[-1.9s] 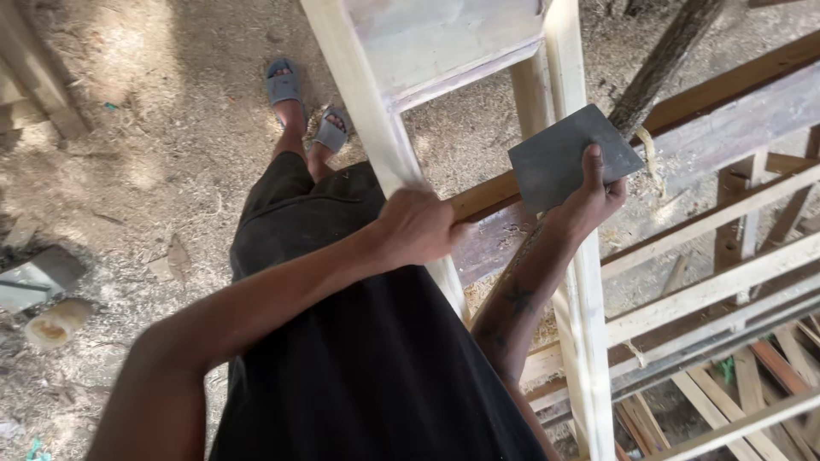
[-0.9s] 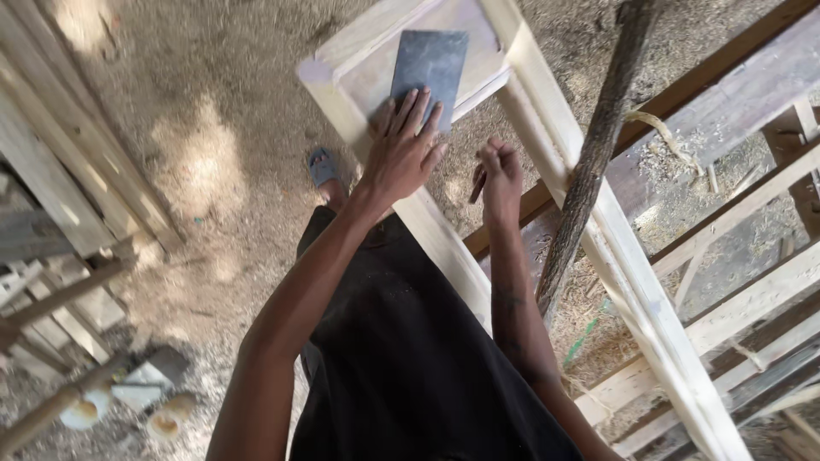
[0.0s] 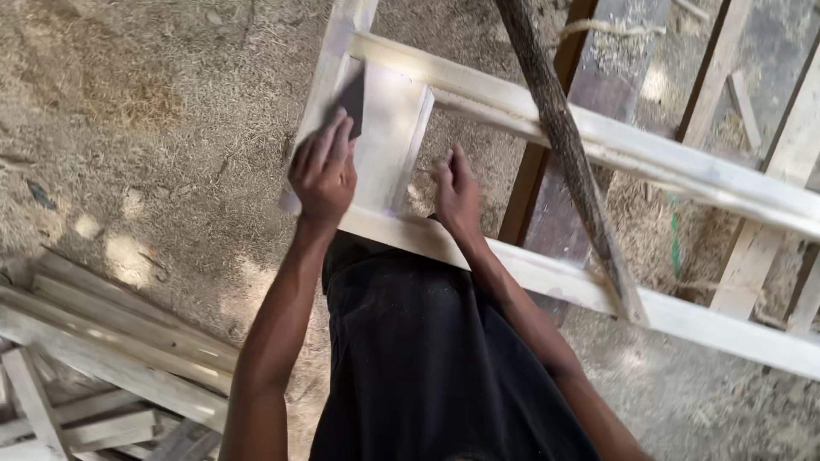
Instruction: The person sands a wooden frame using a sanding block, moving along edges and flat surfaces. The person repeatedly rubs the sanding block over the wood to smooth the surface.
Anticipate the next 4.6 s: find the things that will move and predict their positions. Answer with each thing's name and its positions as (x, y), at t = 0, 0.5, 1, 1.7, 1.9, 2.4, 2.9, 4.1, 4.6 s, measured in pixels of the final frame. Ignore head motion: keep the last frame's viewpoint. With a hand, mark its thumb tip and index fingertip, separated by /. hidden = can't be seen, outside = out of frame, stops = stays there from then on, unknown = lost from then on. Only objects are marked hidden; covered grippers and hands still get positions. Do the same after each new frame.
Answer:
gray metal scraper plate: (348, 105) (358, 98) (335, 19) (357, 57) (349, 51) (377, 62) stops
small reddish-brown sanding block: hidden hidden (417, 156) (429, 179) (430, 174) (439, 146) (438, 129) (427, 176) (428, 170)
left hand: (352, 137)/(350, 124) (374, 139)/(381, 125) outside/(324, 7) (342, 55)/(342, 73) (345, 61)/(337, 74) (369, 107)/(335, 102) (362, 103)/(336, 107) (369, 105)/(344, 112) (369, 109)/(346, 115)
right hand: (442, 166)/(458, 144) (405, 148)/(414, 122) (410, 159)/(426, 146) (421, 178)/(429, 182) (422, 173)/(432, 182) (432, 147)/(441, 152) (432, 132)/(436, 143) (426, 167)/(430, 172) (427, 164)/(427, 180)

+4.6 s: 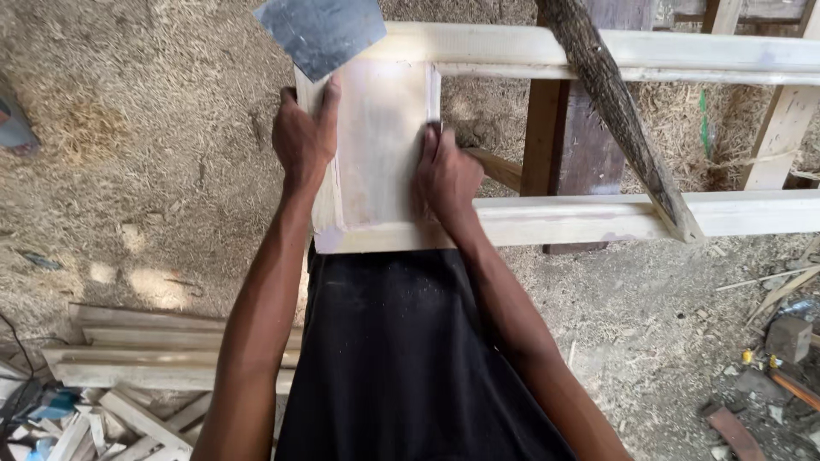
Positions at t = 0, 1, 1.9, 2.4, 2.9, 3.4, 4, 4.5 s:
small reddish-brown sanding block: (433, 133) (439, 95) (440, 109) (453, 106) (445, 106) (450, 107) (455, 177) (472, 174)
left hand: (335, 85)/(309, 99) (338, 84)/(309, 96) (344, 91)/(314, 101) (347, 81)/(321, 93) (344, 79)/(317, 91) (348, 79)/(319, 88) (353, 83)/(318, 87) (347, 87)/(328, 97)
right hand: (430, 128)/(434, 143) (436, 96)/(443, 114) (437, 108)/(444, 127) (448, 110)/(452, 122) (441, 114)/(446, 132) (447, 113)/(456, 132) (450, 172)/(457, 184) (452, 188)/(469, 194)

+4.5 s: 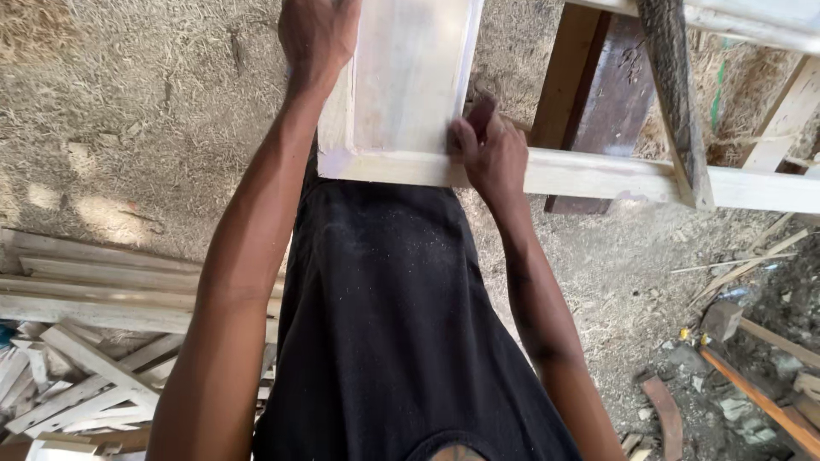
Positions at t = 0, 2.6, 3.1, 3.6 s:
small reddish-brown sanding block: (480, 115) (436, 61) (447, 48) (448, 44)
right hand: (458, 127)/(473, 138) (446, 59)/(444, 56) (456, 39)/(444, 50) (462, 41)/(449, 50)

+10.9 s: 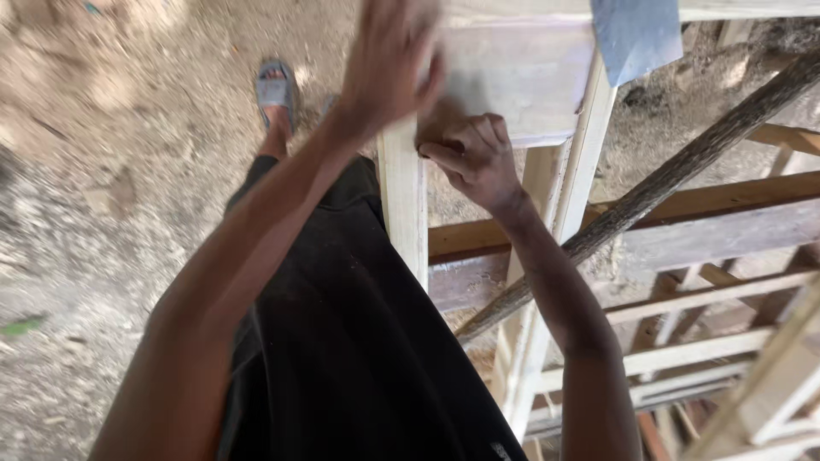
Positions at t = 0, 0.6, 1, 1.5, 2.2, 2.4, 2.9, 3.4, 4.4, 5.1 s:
small reddish-brown sanding block: (429, 147) (455, 118) (450, 91) (465, 94) (461, 96) (465, 86) (460, 91) (469, 97) (463, 94) (470, 95)
left hand: (435, 86)/(434, 55) (408, 132)/(398, 127) (401, 127)/(400, 118) (405, 122)/(405, 112) (403, 120)/(403, 110) (409, 116)/(411, 107) (403, 114)/(407, 101) (407, 111)/(406, 101) (414, 115)/(416, 115) (418, 102)/(413, 102)
right hand: (430, 150)/(427, 148) (445, 124)/(445, 119) (474, 84)/(470, 91) (465, 103)/(460, 102) (462, 99)/(452, 100) (465, 93)/(460, 92) (462, 90)/(459, 89) (470, 97)/(462, 97) (470, 99)/(462, 100) (488, 85)/(472, 88)

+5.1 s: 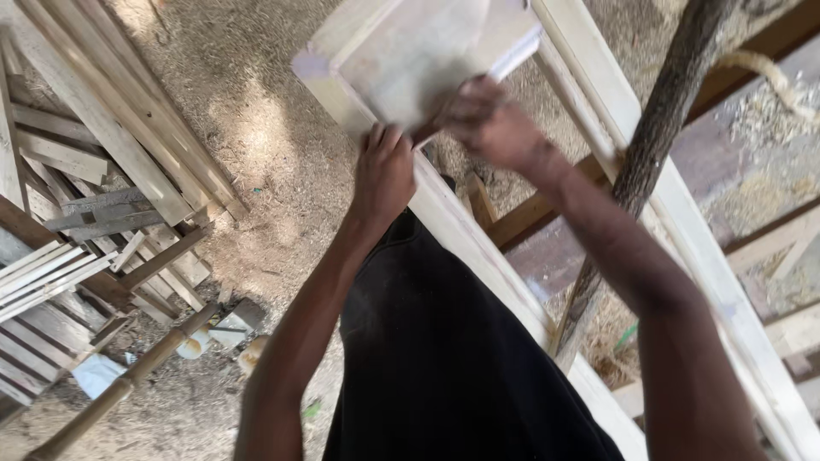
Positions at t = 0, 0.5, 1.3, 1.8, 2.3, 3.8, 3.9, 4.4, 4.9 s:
small reddish-brown sanding block: (442, 118) (426, 132) (407, 138) (398, 165) (398, 158) (406, 166) (420, 158) (396, 153) (398, 150)
left hand: (413, 145)/(408, 147) (340, 90)/(311, 78) (331, 76)/(297, 73) (336, 79)/(302, 77) (335, 77)/(300, 71) (341, 80)/(305, 76) (344, 83)/(311, 81) (343, 81)/(307, 78) (340, 75)/(304, 73)
right hand: (454, 103)/(439, 112) (437, 133)/(419, 139) (413, 149)/(406, 144) (388, 160)/(400, 152) (387, 151)/(405, 163) (394, 159)/(423, 177) (403, 166)/(433, 179) (380, 164)/(412, 156) (382, 156)/(412, 154)

